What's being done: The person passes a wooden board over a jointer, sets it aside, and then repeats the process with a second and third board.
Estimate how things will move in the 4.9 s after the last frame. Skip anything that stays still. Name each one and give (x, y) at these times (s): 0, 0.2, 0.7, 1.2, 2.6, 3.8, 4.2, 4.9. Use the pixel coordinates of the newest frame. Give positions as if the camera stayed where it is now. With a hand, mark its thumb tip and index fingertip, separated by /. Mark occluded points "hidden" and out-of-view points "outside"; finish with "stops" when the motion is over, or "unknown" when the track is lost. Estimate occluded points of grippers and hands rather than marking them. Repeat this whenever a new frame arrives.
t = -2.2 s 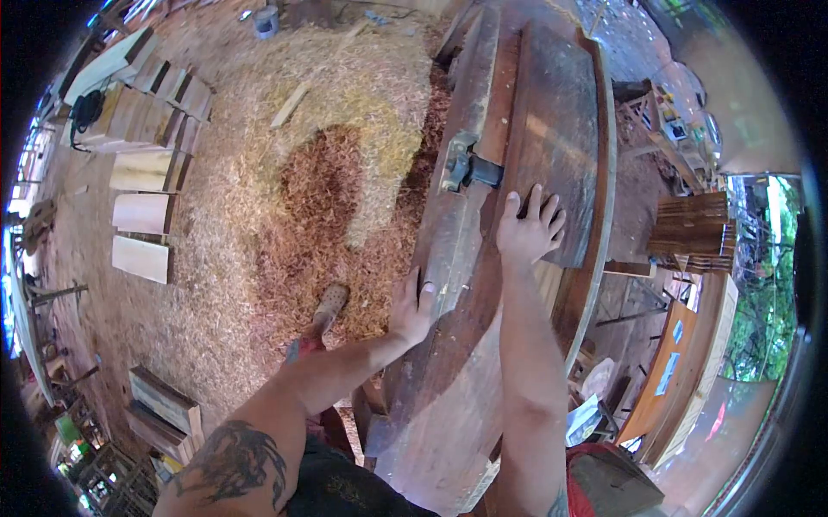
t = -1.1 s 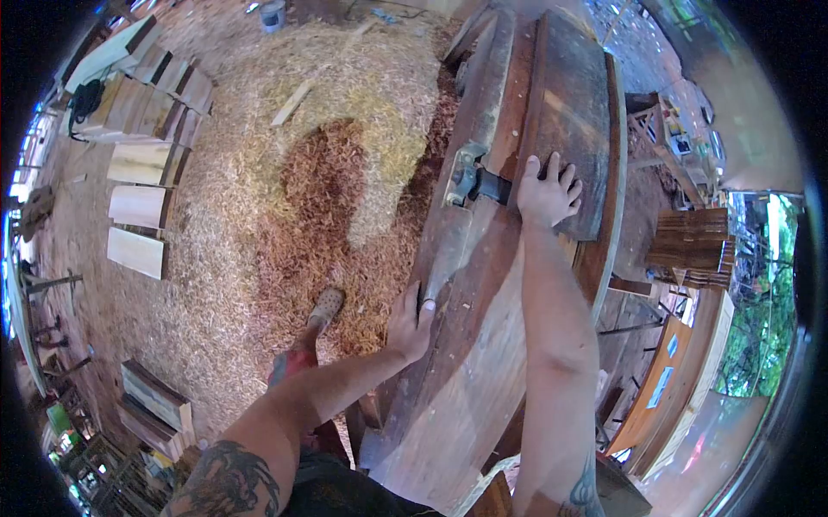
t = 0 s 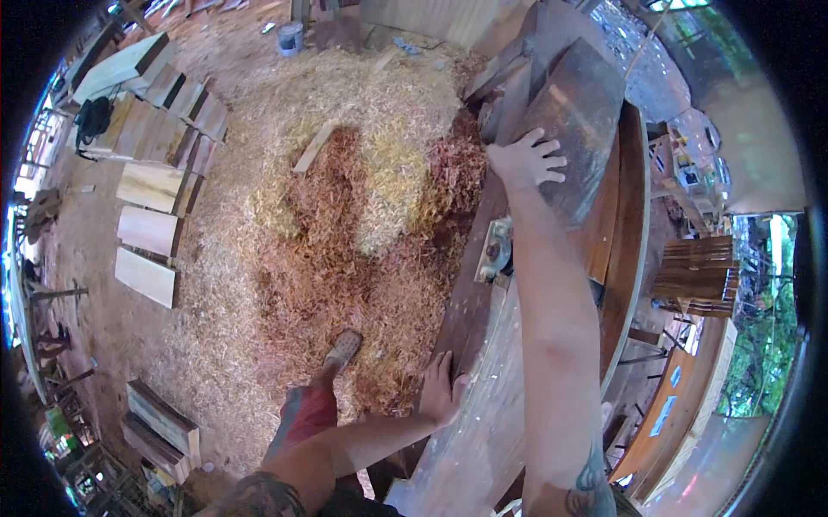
dark weathered wooden board: (569, 127) (569, 115) (578, 100) (613, 132) outside outside (387, 514) (380, 488)
left hand: (466, 375)/(446, 351) (466, 377)/(447, 352) (465, 379)/(445, 352) (464, 378)/(444, 352) (432, 471)/(414, 424) (393, 452)/(374, 437) (380, 431)/(376, 427) (366, 420)/(358, 417)
right hand: (502, 145)/(547, 134) (497, 146)/(540, 126) (507, 138)/(557, 115) (621, 197)/(641, 189) outside outside outside outside

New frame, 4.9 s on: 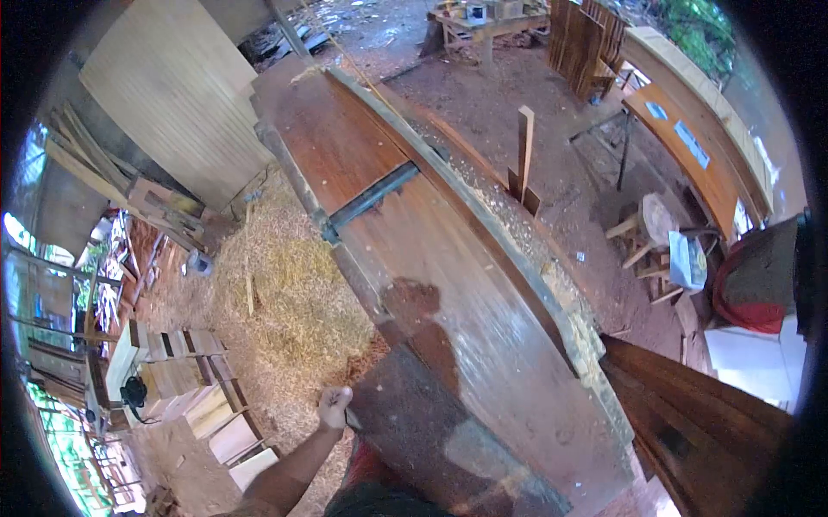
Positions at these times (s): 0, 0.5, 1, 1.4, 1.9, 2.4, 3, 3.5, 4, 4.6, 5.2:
dark weathered wooden board: (446, 446) (443, 443) (451, 462) (490, 434) (532, 415) (538, 397) (527, 393) (494, 339) (485, 328) (464, 290) (448, 269)
left hand: (348, 390)/(344, 392) (348, 391)/(345, 390) (342, 387)/(344, 391) (397, 342)/(396, 345) (447, 311)/(429, 310) (440, 298)/(430, 296) (541, 400)/(522, 364) (505, 334)/(481, 294) (506, 308)/(470, 273) (477, 267)/(441, 235) unknown
right hand: outside outside outside outside (569, 504)/(568, 510) (576, 481)/(579, 490) (578, 479)/(576, 486) (556, 448)/(554, 462) (536, 448)/(548, 422) (511, 406)/(523, 378) (499, 388)/(511, 356)

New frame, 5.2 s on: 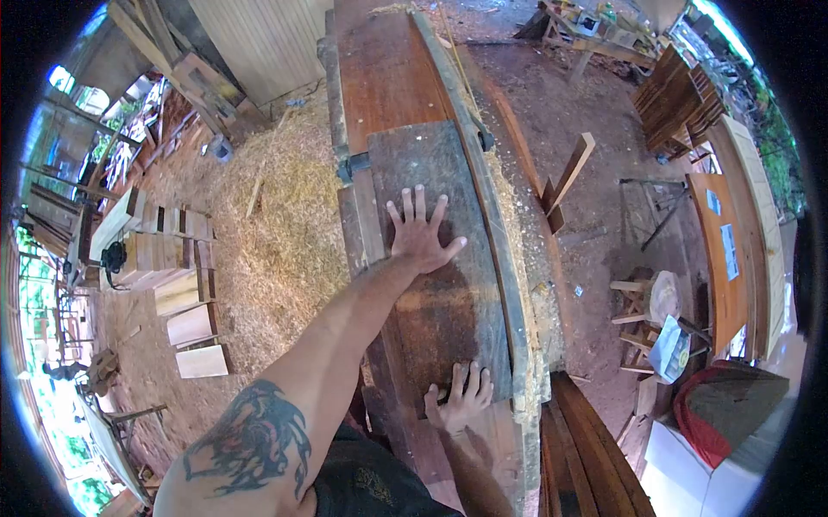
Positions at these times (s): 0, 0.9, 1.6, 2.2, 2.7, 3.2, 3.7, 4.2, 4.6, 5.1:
dark weathered wooden board: (440, 256) (427, 215) (419, 185) (415, 155) (409, 128) (399, 105) (387, 89) (378, 84) (376, 75) (376, 71)
right hand: (436, 387)/(459, 365) (430, 340)/(451, 312) (420, 294)/(442, 264) (410, 247)/(432, 221) (402, 202)/(423, 177) (392, 164)/(413, 144) (390, 145)/(408, 124) (389, 132)/(405, 113) (388, 124)/(403, 104) (387, 117)/(402, 99)

